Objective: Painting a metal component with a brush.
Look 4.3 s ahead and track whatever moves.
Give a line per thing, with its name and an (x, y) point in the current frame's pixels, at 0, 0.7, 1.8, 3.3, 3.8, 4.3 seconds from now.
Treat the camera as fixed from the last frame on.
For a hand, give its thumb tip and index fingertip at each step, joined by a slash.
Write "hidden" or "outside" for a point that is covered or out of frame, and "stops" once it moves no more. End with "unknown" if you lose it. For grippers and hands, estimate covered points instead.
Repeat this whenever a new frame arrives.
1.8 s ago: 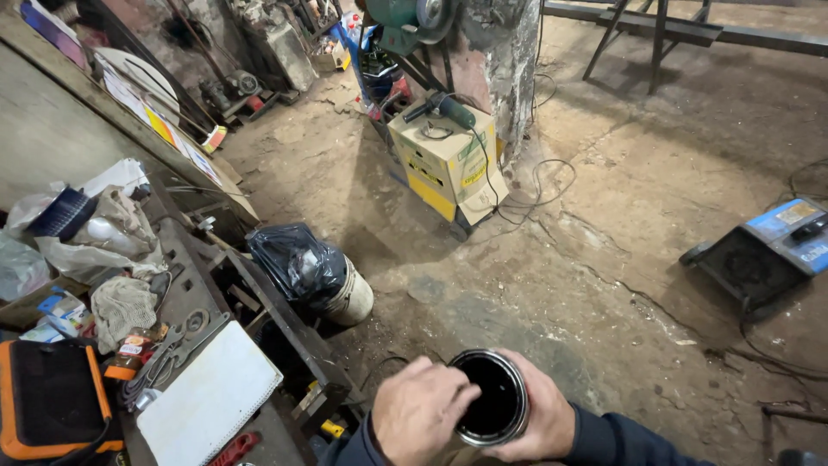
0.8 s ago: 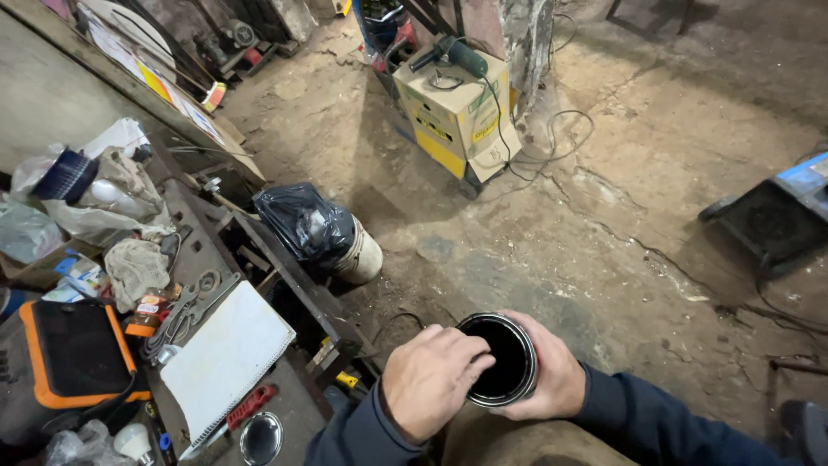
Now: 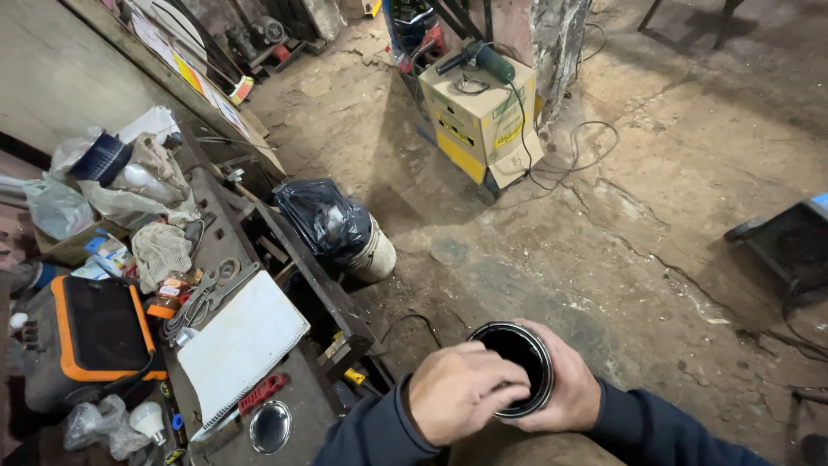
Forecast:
left hand: (521, 399)/(517, 391) (524, 398)/(522, 389) (502, 358)/(497, 355) (528, 401)/(523, 392) (504, 368)/(489, 369) (514, 374)/(517, 369)

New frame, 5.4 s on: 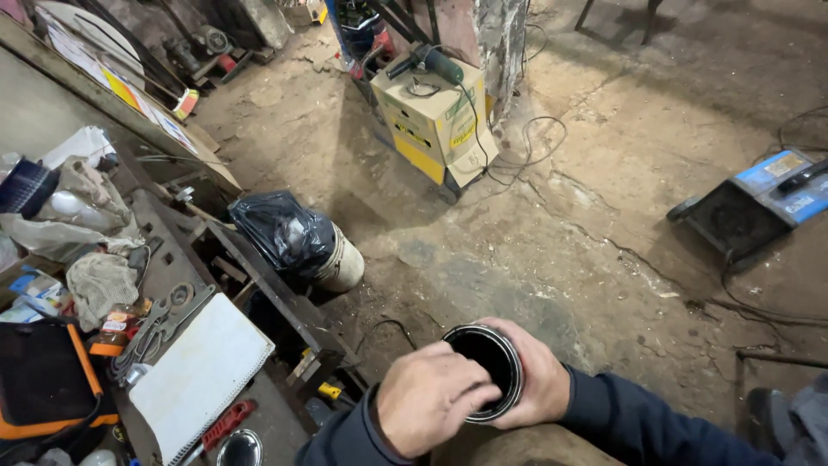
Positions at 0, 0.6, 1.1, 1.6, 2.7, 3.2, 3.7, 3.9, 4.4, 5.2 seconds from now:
left hand: (488, 385)/(476, 378) (473, 365)/(464, 364) (486, 383)/(491, 378) (487, 389)/(475, 387) (476, 373)/(476, 362) (486, 395)/(476, 387) (464, 358)/(459, 353) (493, 396)/(488, 383) (467, 364)/(452, 371) (492, 381)/(491, 369)

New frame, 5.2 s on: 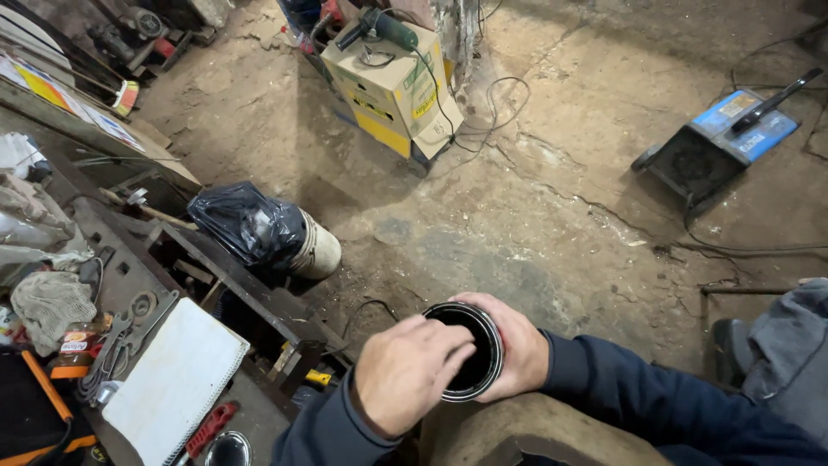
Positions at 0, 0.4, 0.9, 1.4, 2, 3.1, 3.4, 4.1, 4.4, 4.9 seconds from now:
left hand: (473, 359)/(471, 347) (468, 360)/(467, 344) (452, 347)/(440, 352) (478, 373)/(472, 363) (481, 388)/(474, 380) (476, 379)/(478, 372) (489, 385)/(479, 375) (479, 379)/(477, 373) (486, 386)/(477, 376) (453, 347)/(441, 348)

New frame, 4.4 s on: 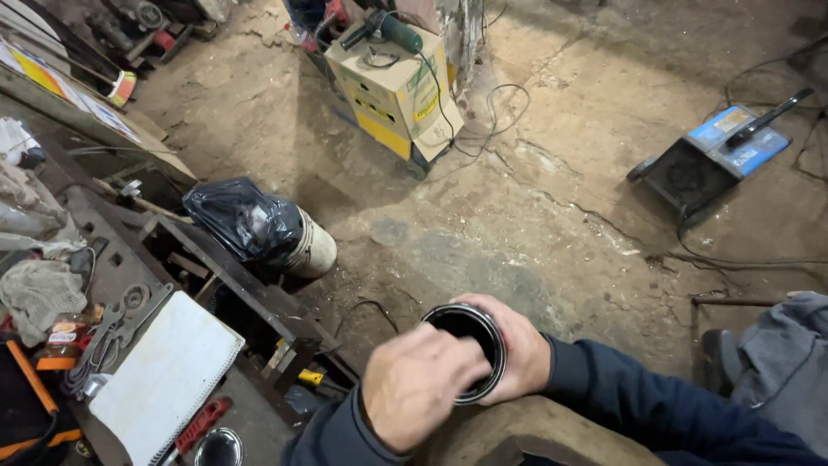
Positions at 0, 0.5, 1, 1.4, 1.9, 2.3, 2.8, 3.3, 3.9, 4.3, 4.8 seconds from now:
left hand: (487, 383)/(478, 373) (455, 344)/(443, 345) (485, 373)/(476, 363) (469, 350)/(461, 344) (478, 372)/(462, 371) (488, 382)/(479, 370) (453, 343)/(438, 347) (476, 360)/(471, 353) (483, 393)/(481, 378) (483, 369)/(474, 362) (458, 352)/(445, 357)

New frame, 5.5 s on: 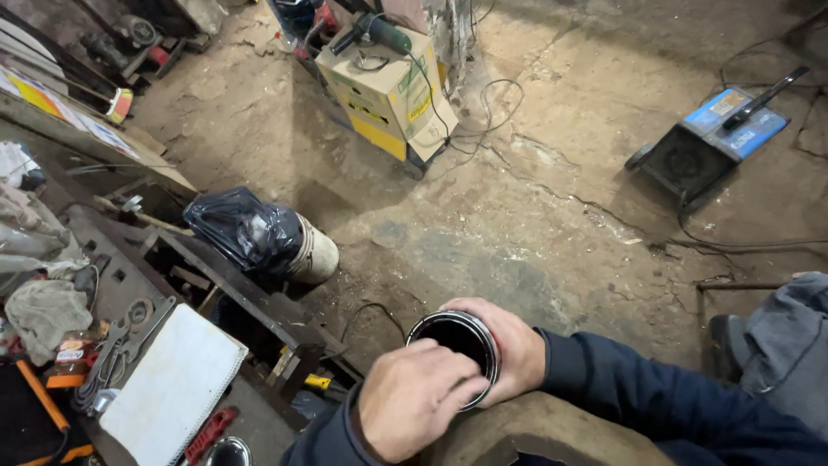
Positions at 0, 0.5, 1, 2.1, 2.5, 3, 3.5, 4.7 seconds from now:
open can of black paint: (455, 353) (460, 348) (458, 350) (464, 348) (459, 352) (494, 329) (529, 337) (541, 339)
left hand: (474, 376)/(460, 375) (450, 342)/(444, 338) (474, 384)/(468, 374) (463, 354)/(468, 346) (448, 343)/(441, 339) (494, 349)/(489, 337) (529, 322)/(531, 309) (542, 341)/(549, 330)
right hand: (472, 404)/(451, 308) (472, 394)/(457, 296) (471, 401)/(453, 303) (472, 395)/(456, 299) (468, 400)/(456, 305) (491, 377)/(509, 286) (506, 372)/(564, 292) (522, 370)/(580, 293)

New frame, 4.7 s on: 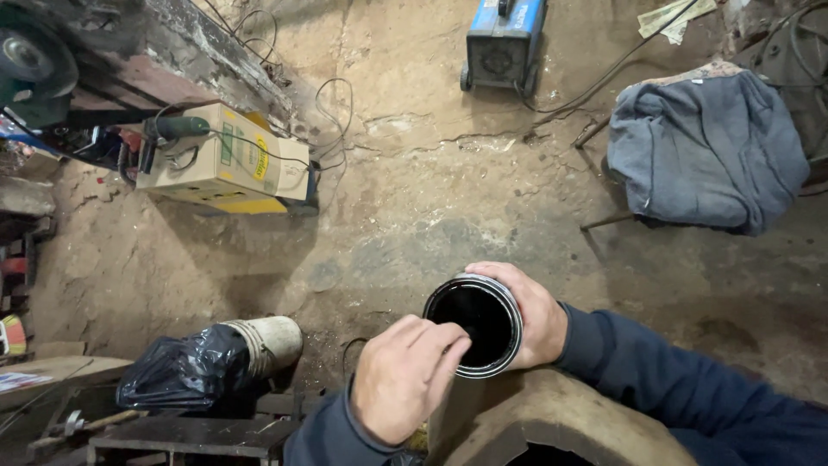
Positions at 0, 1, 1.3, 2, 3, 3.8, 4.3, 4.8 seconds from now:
open can of black paint: (474, 325) (448, 340) (425, 330) (375, 432) (364, 449) outside outside outside
thin dark stirring stick: hidden hidden hidden (387, 406) (371, 426) outside outside outside
left hand: (459, 342)/(456, 331) (422, 359)/(410, 366) (400, 395)/(387, 387) outside outside outside outside outside
right hand: (478, 360)/(478, 266) (464, 377)/(435, 292) (457, 361)/(404, 310) (429, 422)/(380, 457) (415, 436)/(385, 459) outside outside outside

